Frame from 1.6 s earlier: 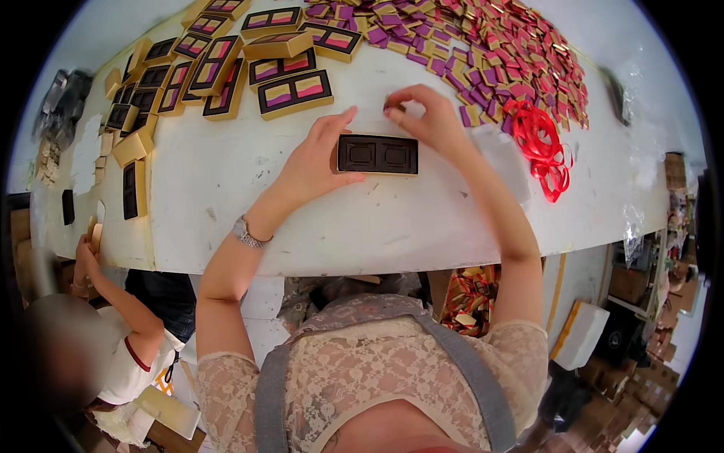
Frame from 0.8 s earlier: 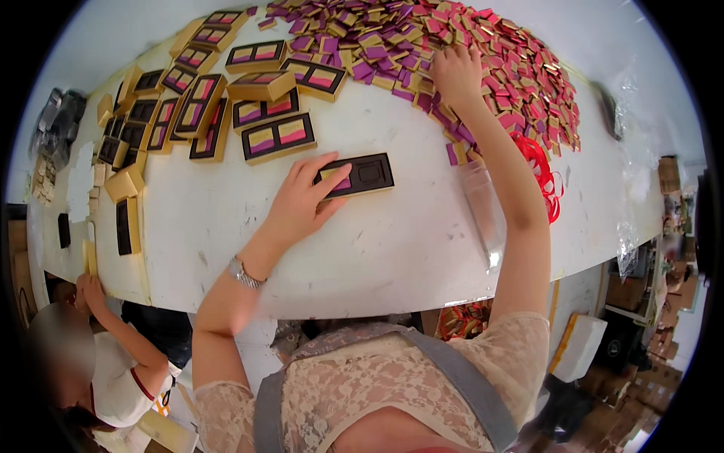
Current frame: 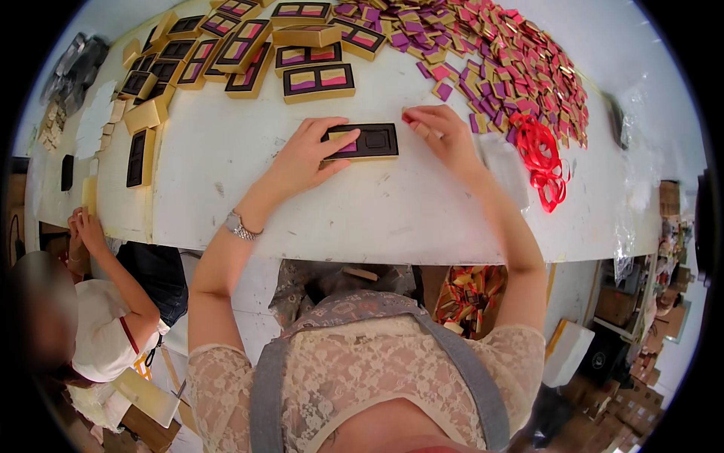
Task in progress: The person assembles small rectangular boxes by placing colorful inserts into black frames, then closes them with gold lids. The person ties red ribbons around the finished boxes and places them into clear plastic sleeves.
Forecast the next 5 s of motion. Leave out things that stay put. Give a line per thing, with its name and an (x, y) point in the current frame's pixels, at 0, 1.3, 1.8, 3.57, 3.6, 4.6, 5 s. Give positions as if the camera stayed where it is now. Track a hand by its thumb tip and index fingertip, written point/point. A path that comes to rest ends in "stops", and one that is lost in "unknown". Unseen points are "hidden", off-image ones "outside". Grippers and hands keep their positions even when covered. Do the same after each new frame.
gold box with black tray: (360, 142) (302, 37) stops
gold box with black tray: (140, 157) (378, 128) (379, 135) (385, 140) (382, 139) (313, 58) (313, 58)
gold box with black tray: (146, 114) (146, 114) (146, 114) (146, 114) (146, 114) (365, 136) (366, 142)
purple and gold insert: (344, 142) (287, 36) stops
pink and gold insert: (407, 117) (317, 34) stops
pink and gold insert: hidden (422, 80) (434, 133) (374, 136) (370, 136) (296, 58) (296, 58)
purple and gold insert: hidden hidden hidden (401, 142) (401, 142) (329, 56) (329, 56)
purple and gold insert: hidden hidden hidden hidden hidden (385, 100) (347, 142)
left hand: (344, 165)/(358, 136) (362, 155)/(376, 115) (362, 158)/(365, 105) (259, 111)/(264, 87) (226, 101)/(228, 77) (355, 161)/(345, 104) (354, 164)/(353, 103)
right hand: (413, 130)/(412, 119) (432, 81)/(430, 64) (433, 144)/(428, 131) (401, 160)/(398, 143) (402, 158)/(400, 141) (401, 110)/(397, 98) (371, 155)/(361, 148)

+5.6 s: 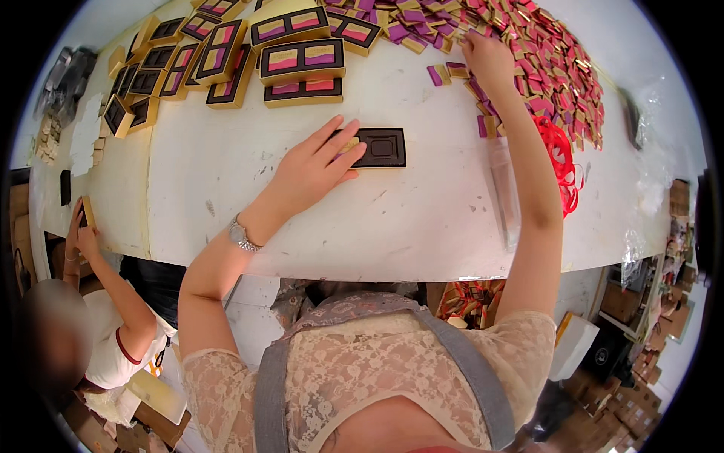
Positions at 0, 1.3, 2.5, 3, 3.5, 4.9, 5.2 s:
gold box with black tray: (366, 148) (297, 151) (300, 41) stops
gold box with black tray: (143, 113) (139, 116) (367, 160) (375, 154) (364, 149) (282, 61) (282, 61)
gold box with black tray: hidden hidden (127, 172) (127, 172) (127, 172) (382, 163) (379, 165)
purple and gold insert: (350, 147) (285, 148) (274, 39) stops
pink and gold insert: (464, 40) (304, 153) (318, 38) stops
purple and gold insert: hidden hidden (339, 168) (362, 151) (347, 148) (262, 64) (262, 64)
pink and gold insert: hidden hidden hidden (469, 14) (398, 125) (298, 57) (298, 57)
purple and gold insert: hidden hidden (404, 108) (404, 108) (404, 108) (396, 114) (375, 121)
left hand: (348, 175)/(358, 145) (131, 93)/(112, 95) (351, 180)/(351, 114) (359, 184)/(372, 143) (346, 173)/(358, 132) (359, 182)/(360, 140) (352, 183)/(371, 148)
right hand: (465, 44)/(464, 41) (354, 159)/(345, 138) (349, 198)/(348, 172) (476, 26)/(465, 9) (419, 139)/(408, 128) (399, 132)/(390, 117) (378, 212)/(361, 187)

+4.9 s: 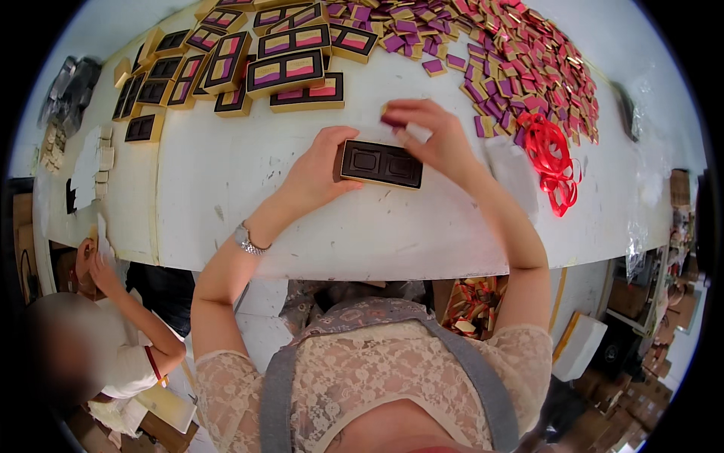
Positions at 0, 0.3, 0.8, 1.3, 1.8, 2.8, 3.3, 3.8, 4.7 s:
gold box with black tray: (381, 164) (379, 166) (358, 132) (351, 138) (324, 143) (288, 73) stops
gold box with black tray: (144, 128) (144, 128) (144, 128) (144, 128) (173, 144) (370, 147) (374, 155) (368, 133) (338, 150)
gold box with black tray: hidden hidden hidden (154, 93) (154, 93) (154, 93) (154, 93) (154, 93) (143, 111)
purple and gold insert: (393, 117) (373, 125) (341, 139) (342, 141) (311, 143) (272, 78) stops
pink and gold insert: hidden hidden (457, 25) (367, 132) (340, 142) (302, 66) stops
purple and gold insert: hidden hidden hidden hidden hidden (404, 99) (358, 153) (350, 130) (318, 149)
pink and gold insert: hidden hidden hidden hidden hidden hidden hidden (466, 12) (356, 150)
left hand: (361, 184)/(359, 144) (354, 186)/(371, 151) (337, 161)/(349, 131) (341, 169)/(346, 137) (191, 155)/(167, 127) (351, 174)/(345, 116) (349, 179)/(370, 150) (345, 161)/(363, 132) (156, 109)/(150, 99)
right hand: (396, 134)/(386, 120) (380, 211)/(363, 188) (455, 29)/(457, 20) (372, 150)/(377, 120) (360, 167)/(340, 147) (406, 99)/(399, 87) (382, 148)/(382, 134) (461, 17)/(463, 7) (372, 170)/(355, 148)

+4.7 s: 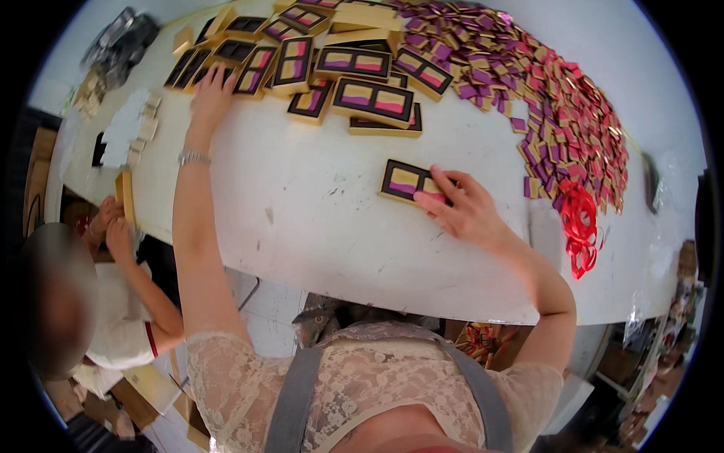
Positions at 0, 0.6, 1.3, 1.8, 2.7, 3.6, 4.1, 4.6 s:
gold box with black tray: (416, 186) (407, 141) stops
gold box with black tray: (215, 77) (400, 225) (435, 199) (449, 204) (424, 206) (362, 152) stops
gold box with black tray: hidden (213, 61) (213, 61) (213, 61) (213, 61) (289, 175) (440, 201) (446, 208)
purple and gold insert: (403, 181) (392, 136) stops
pink and gold insert: (433, 191) (426, 144) stops
purple and gold insert: hidden hidden (422, 188) (432, 201) (410, 204) (345, 145) stops
pink and gold insert: hidden hidden hidden (534, 101) (436, 207) (378, 153) stops
purple and gold insert: hidden hidden hidden hidden (475, 153) (479, 155) (440, 200) (439, 200)
left hand: (227, 80)/(224, 68) (386, 250)/(416, 222) (424, 220)/(426, 144) (423, 219)/(452, 195) (401, 225)/(424, 205) (278, 201)/(268, 193) (428, 226)/(424, 158) (418, 228)/(437, 194)
right hand: (434, 210)/(426, 186) (449, 125)/(460, 107) (423, 207)/(418, 188) (536, 102)/(540, 105) (443, 235)/(442, 209) (477, 158)/(477, 139) (444, 189)/(454, 186) (433, 233)/(430, 214)

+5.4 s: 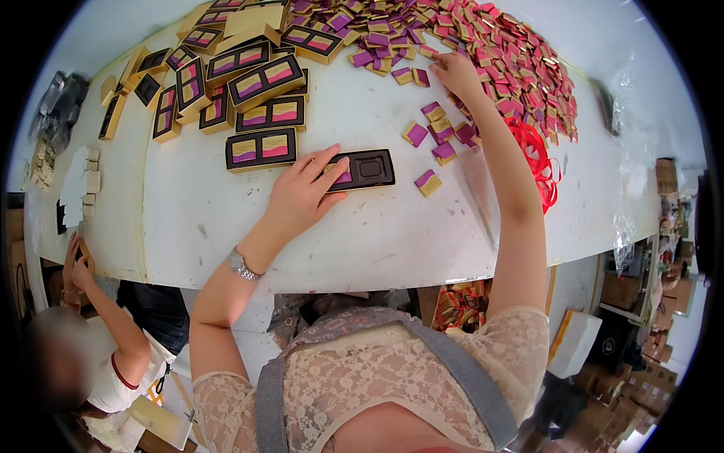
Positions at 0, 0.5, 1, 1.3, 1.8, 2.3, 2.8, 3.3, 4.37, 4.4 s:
gold box with black tray: (356, 171) (348, 173) (302, 205) (300, 198) (297, 197) (230, 149) (230, 122) stops
gold box with black tray: (148, 89) (148, 89) (148, 89) (148, 89) (148, 89) (132, 114) (315, 233) (335, 193) (338, 177) (336, 178)
purple and gold insert: (340, 172) (330, 178) (283, 212) (282, 205) (249, 178) (215, 150) (214, 124) stops
pink and gold insert: hidden (426, 48) (384, 118) (329, 175) (297, 199) (242, 146) (243, 118) stops
purple and gold insert: (415, 134) (415, 134) (415, 134) (415, 134) (415, 134) (415, 134) (410, 134) (336, 187) (323, 177) (322, 178)
pink and gold insert: hidden hidden hidden hidden hidden hidden hidden hidden (415, 40) (399, 59)
left hand: (342, 196)/(346, 163) (338, 200)/(339, 167) (300, 222)/(296, 193) (303, 213)/(300, 183) (288, 208)/(299, 192) (145, 103)/(130, 115) (308, 250)/(327, 227) (331, 212)/(317, 155) (324, 206)/(326, 178) (324, 206)/(326, 179)
right hand: (428, 67)/(431, 57) (423, 50)/(433, 43) (399, 123)/(379, 111) (347, 171)/(347, 152) (341, 206)/(327, 184) (271, 162)/(253, 152) (407, 133)/(411, 124) (352, 184)/(348, 175) (417, 52)/(413, 50) (407, 64)/(400, 60)

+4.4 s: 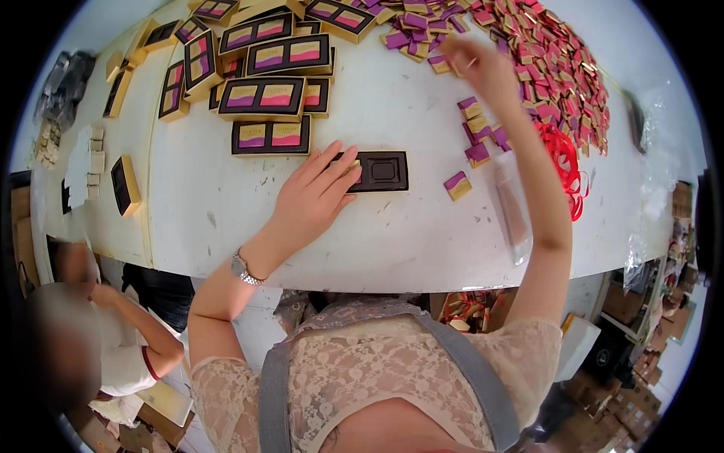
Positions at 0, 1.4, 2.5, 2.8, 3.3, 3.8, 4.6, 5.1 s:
gold box with black tray: (369, 172) (282, 131) stops
gold box with black tray: (126, 186) (354, 200) (378, 191) (381, 189) (369, 177) (373, 164) (296, 157) (262, 100)
gold box with black tray: (118, 93) (118, 93) (118, 93) (118, 93) (118, 93) (118, 93) (118, 80) (155, 168)
purple and gold insert: (354, 171) (263, 139) stops
pink and gold insert: (450, 50) (297, 121) stops
purple and gold insert: (457, 185) hidden (448, 173) (369, 186) (348, 179) (356, 167) (282, 161) (248, 103)
pink and gold insert: hidden hidden hidden hidden hidden (404, 133) (324, 153) (281, 96)
left hand: (349, 197)/(356, 170) (338, 223)/(352, 192) (354, 207)/(365, 152) (358, 206)/(353, 133) (344, 202)/(365, 167) (351, 196)/(361, 163) (131, 79)/(111, 83) (167, 24)/(160, 14)
right hand: (456, 55)/(448, 49) (381, 131)/(385, 112) (449, 177)/(441, 157) (388, 196)/(369, 184) (405, 99)/(392, 89) (418, 138)/(408, 123) (334, 186)/(302, 152) (217, 20)/(219, 14)

